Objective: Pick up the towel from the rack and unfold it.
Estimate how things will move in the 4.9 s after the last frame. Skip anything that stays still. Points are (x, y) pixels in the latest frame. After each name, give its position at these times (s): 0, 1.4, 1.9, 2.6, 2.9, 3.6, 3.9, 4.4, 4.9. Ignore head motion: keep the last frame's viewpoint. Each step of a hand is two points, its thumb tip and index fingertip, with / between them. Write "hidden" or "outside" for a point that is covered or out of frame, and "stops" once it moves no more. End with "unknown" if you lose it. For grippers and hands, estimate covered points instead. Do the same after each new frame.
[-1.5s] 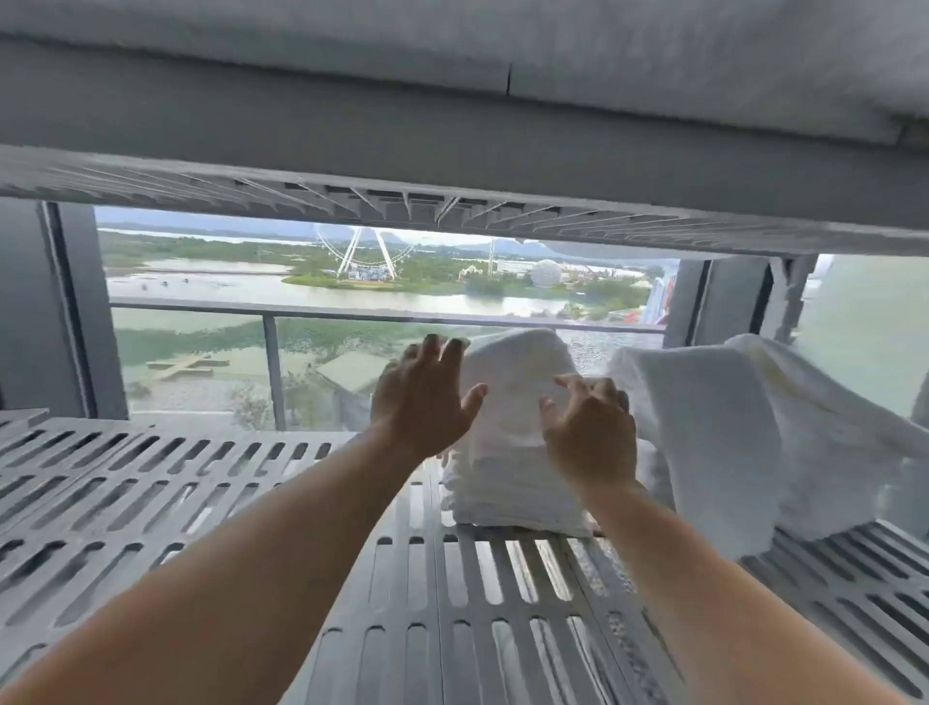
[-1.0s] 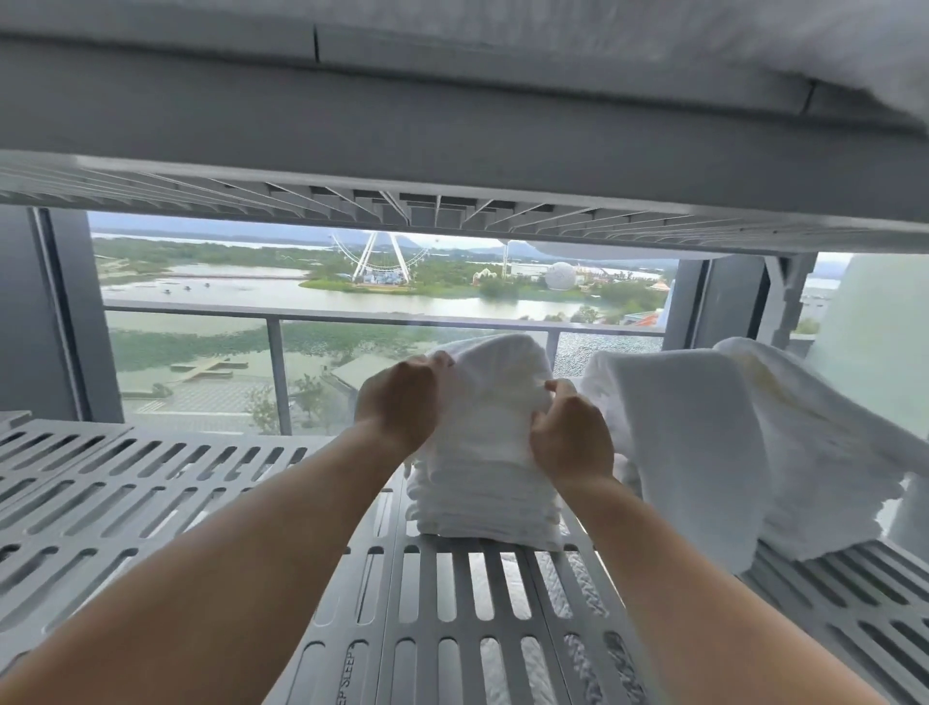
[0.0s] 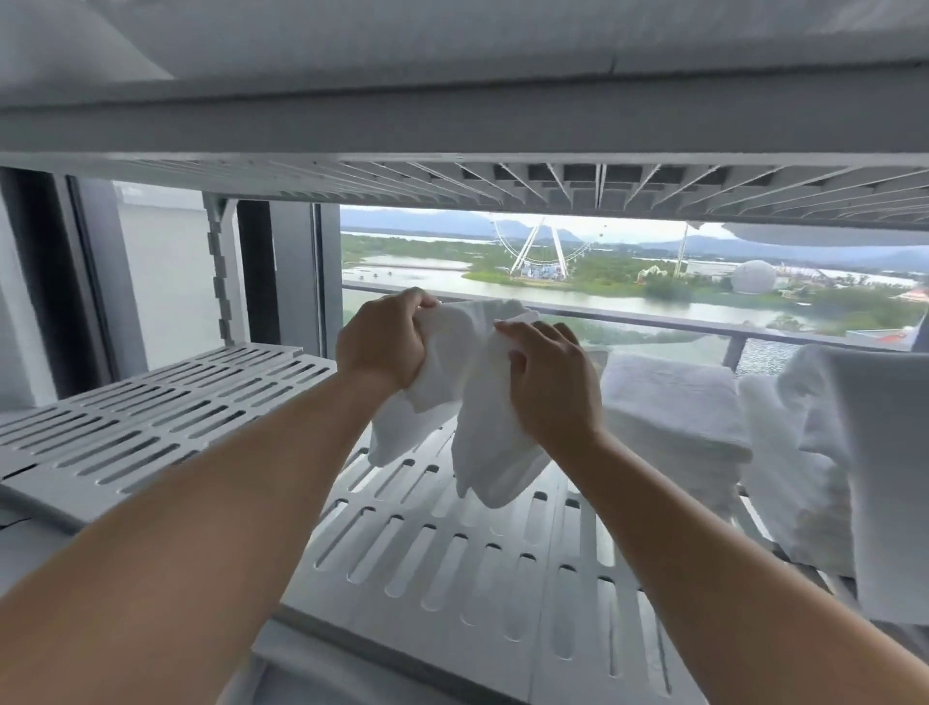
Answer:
white towel: (467, 385) (431, 438) stops
white towel: (878, 458) (878, 458) (878, 458) (916, 476) (909, 477) (922, 485) (904, 471) (808, 453) (689, 461)
left hand: (406, 317)/(431, 299) (519, 382)/(507, 381) (784, 429)/(744, 413) (882, 384)/(816, 373) (874, 389)/(842, 385) (907, 402)/(888, 398) (902, 369)/(882, 363) (815, 325)/(793, 318) (675, 318)/(667, 312)
right hand: (522, 351)/(502, 324) (582, 452)/(580, 470) (867, 476)/(877, 464) outside outside outside outside outside (848, 412)/(863, 311)

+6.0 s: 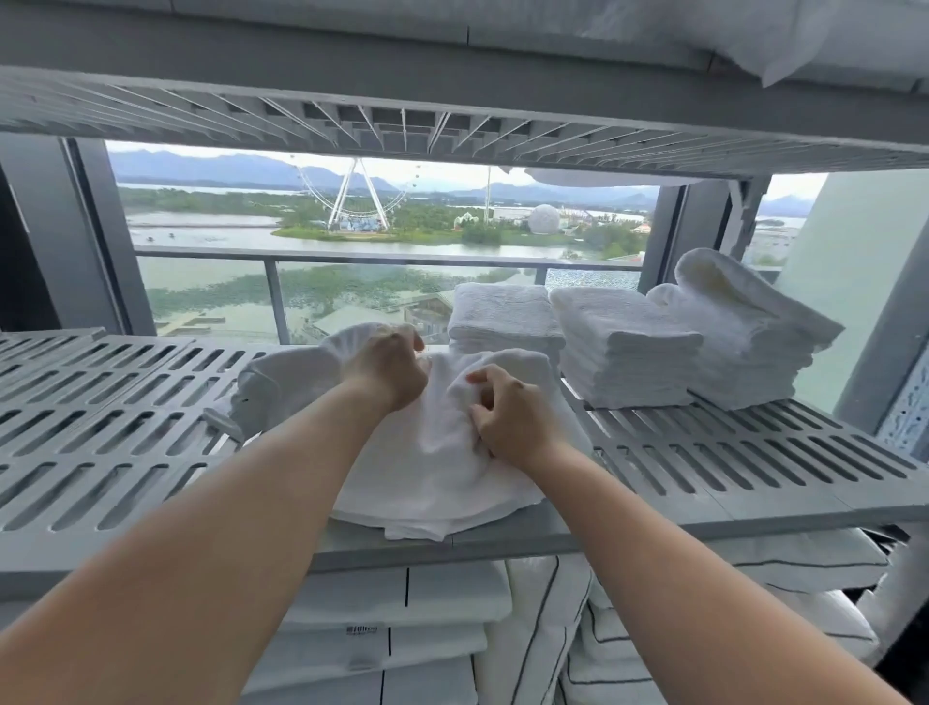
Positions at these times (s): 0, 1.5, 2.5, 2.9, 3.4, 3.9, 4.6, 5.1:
white towel: (443, 443) (480, 427) stops
white towel with a yellowish mark: (755, 298) (755, 298) (716, 300) (717, 292) (700, 327) (654, 347) (610, 411) (599, 433)
left hand: (423, 352)/(417, 346) (757, 330)/(728, 313) (714, 301)/(697, 297) (733, 273)/(724, 280) (754, 255)/(744, 258) (727, 266)/(718, 274) (655, 368)/(647, 372) (644, 435)/(628, 442)
right hand: (479, 399)/(471, 377) (812, 323)/(804, 315) (769, 292)/(769, 299) (805, 272)/(801, 281) (851, 254)/(837, 255) (840, 265)/(822, 265) (815, 380)/(800, 381) (782, 443)/(760, 443)

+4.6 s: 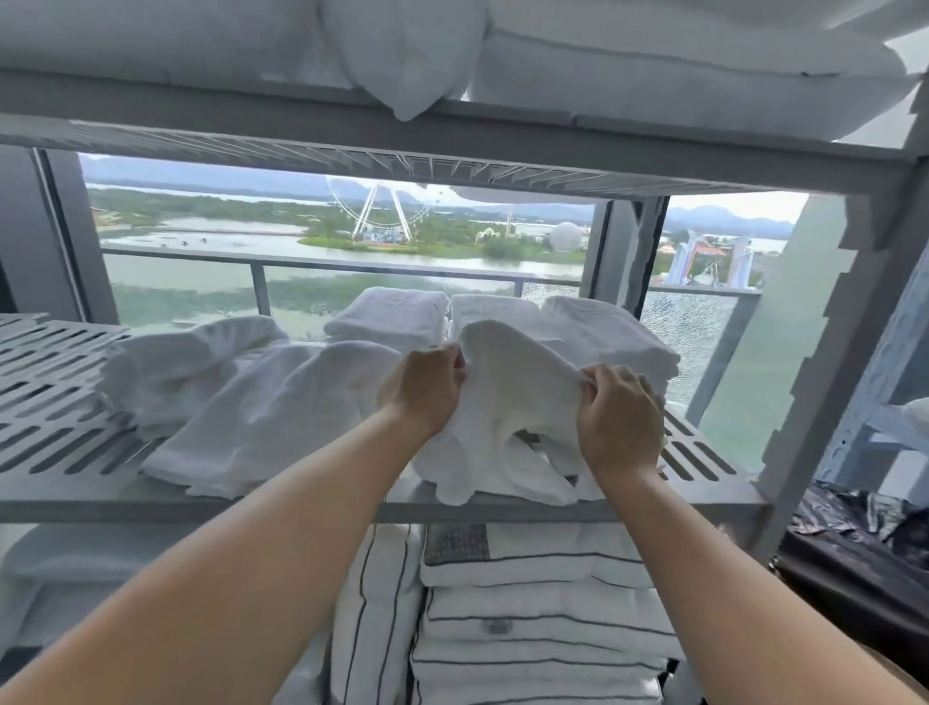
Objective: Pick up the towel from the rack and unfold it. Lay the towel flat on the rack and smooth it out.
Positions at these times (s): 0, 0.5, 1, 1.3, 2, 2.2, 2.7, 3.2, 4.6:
white towel: (181, 366) (181, 366) (181, 366) (181, 366) (181, 366) (181, 366) (197, 367) (217, 374) (112, 371)
white towel with a yellowish mark: (511, 414) (518, 436) (541, 441) (524, 432) stops
left hand: (460, 363)/(458, 367) (462, 425)/(455, 432) (430, 425)/(440, 413) (306, 413)/(316, 403) (73, 410)/(64, 395) (49, 404)/(42, 385) (84, 376)/(78, 352) (135, 387)/(153, 367) (74, 404)/(92, 364)
right hand: (594, 378)/(588, 380) (579, 437)/(571, 439) (484, 401)/(486, 380) (376, 410)/(372, 398) (156, 387)/(180, 368) (128, 386)/(160, 360) (112, 371)/(172, 343) (167, 362)/(189, 357) (120, 398)/(138, 386)

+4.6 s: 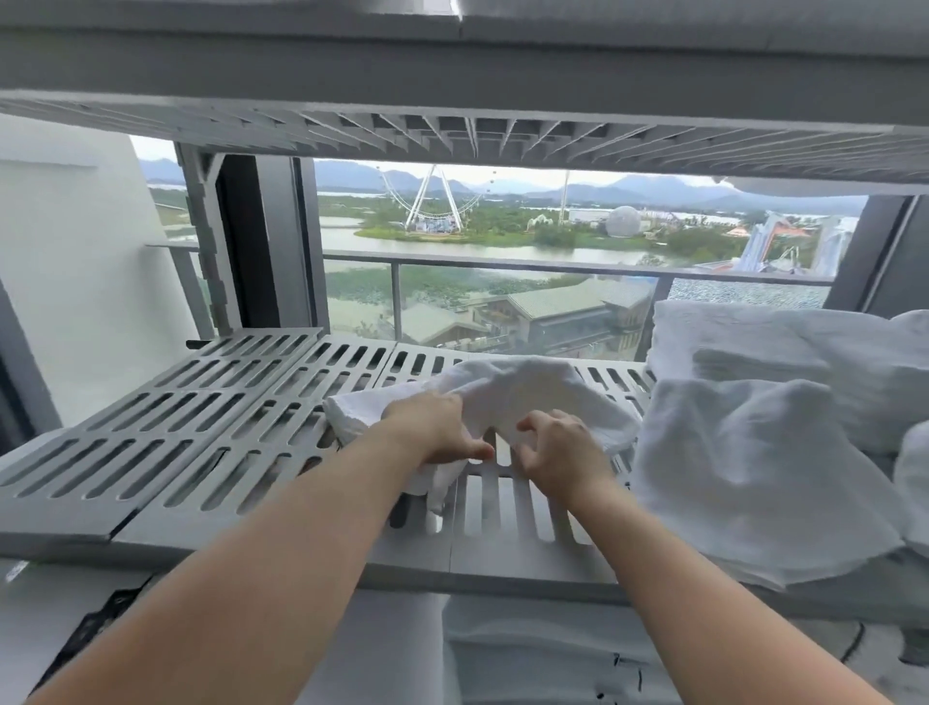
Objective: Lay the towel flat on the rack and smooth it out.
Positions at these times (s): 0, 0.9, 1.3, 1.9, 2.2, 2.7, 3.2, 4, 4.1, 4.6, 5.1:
white towel: (493, 407) (450, 405) (428, 413) (434, 409) (433, 412) (439, 417) (444, 414) (447, 418) (448, 419) (448, 421) (444, 405)
left hand: (489, 449)/(467, 398) (343, 403)/(382, 406) (343, 422)/(351, 433) (348, 411)/(354, 415) (372, 417)/(416, 379) (429, 443)/(437, 388) (444, 410)/(451, 402) (453, 423)/(459, 428) (459, 430)/(462, 426) (442, 441)/(454, 432) (461, 404)/(454, 393)
right hand: (522, 441)/(521, 425) (562, 441)/(541, 418) (508, 428)/(521, 388) (481, 457)/(501, 439) (507, 449)/(501, 444) (517, 436)/(511, 436) (490, 446)/(505, 428) (514, 446)/(510, 443) (517, 437)/(513, 431) (522, 454)/(510, 453) (522, 395)/(516, 390)

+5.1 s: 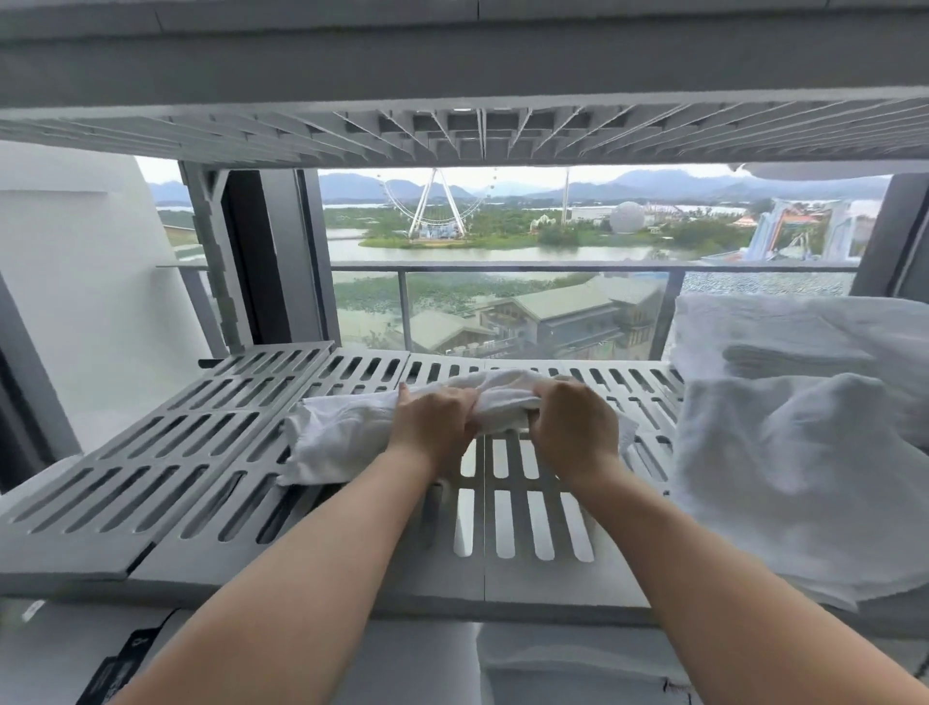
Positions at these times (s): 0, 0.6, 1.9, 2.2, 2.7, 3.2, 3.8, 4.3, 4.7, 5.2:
white towel: (464, 414) (451, 396) (434, 393) (459, 387) (484, 383) (489, 348) (481, 350) (505, 328) (490, 366) (491, 361)
left hand: (482, 414)/(474, 402) (412, 392)/(412, 388) (377, 424)/(378, 408) (396, 399)/(420, 390) (428, 397)/(426, 388) (425, 358)/(430, 341) (401, 340)/(407, 332) (420, 308)/(432, 308) (431, 374)/(447, 380) (435, 366)/(447, 370)
right hand: (547, 401)/(540, 396) (525, 384)/(529, 386) (517, 382)/(519, 385) (533, 388)/(537, 393) (540, 407)/(542, 420) (545, 376)/(542, 364) (548, 362)/(539, 369) (581, 289)/(569, 285) (505, 380)/(525, 394) (566, 351)/(561, 356)

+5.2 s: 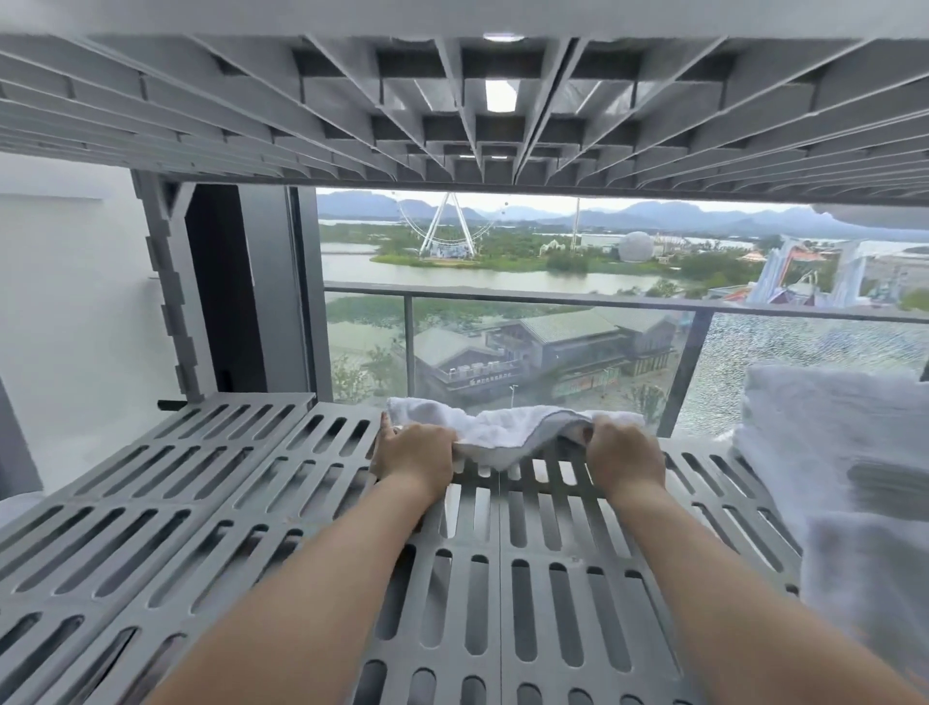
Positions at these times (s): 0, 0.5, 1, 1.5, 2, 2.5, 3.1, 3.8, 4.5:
white towel: (508, 433) (493, 435) (505, 449) (474, 489) (465, 611) (435, 642) (419, 677) (400, 659) (422, 645)
left hand: (436, 445)/(451, 446) (438, 430)/(449, 438) (375, 456)/(400, 462) (299, 501)/(321, 521) outside outside outside (496, 517)/(513, 493) (520, 523)/(507, 482)
right hand: (608, 433)/(600, 437) (608, 442)/(597, 436) (649, 521)/(626, 509) (643, 595)/(614, 578) outside outside outside (562, 568)/(588, 656) (575, 493)/(548, 488)

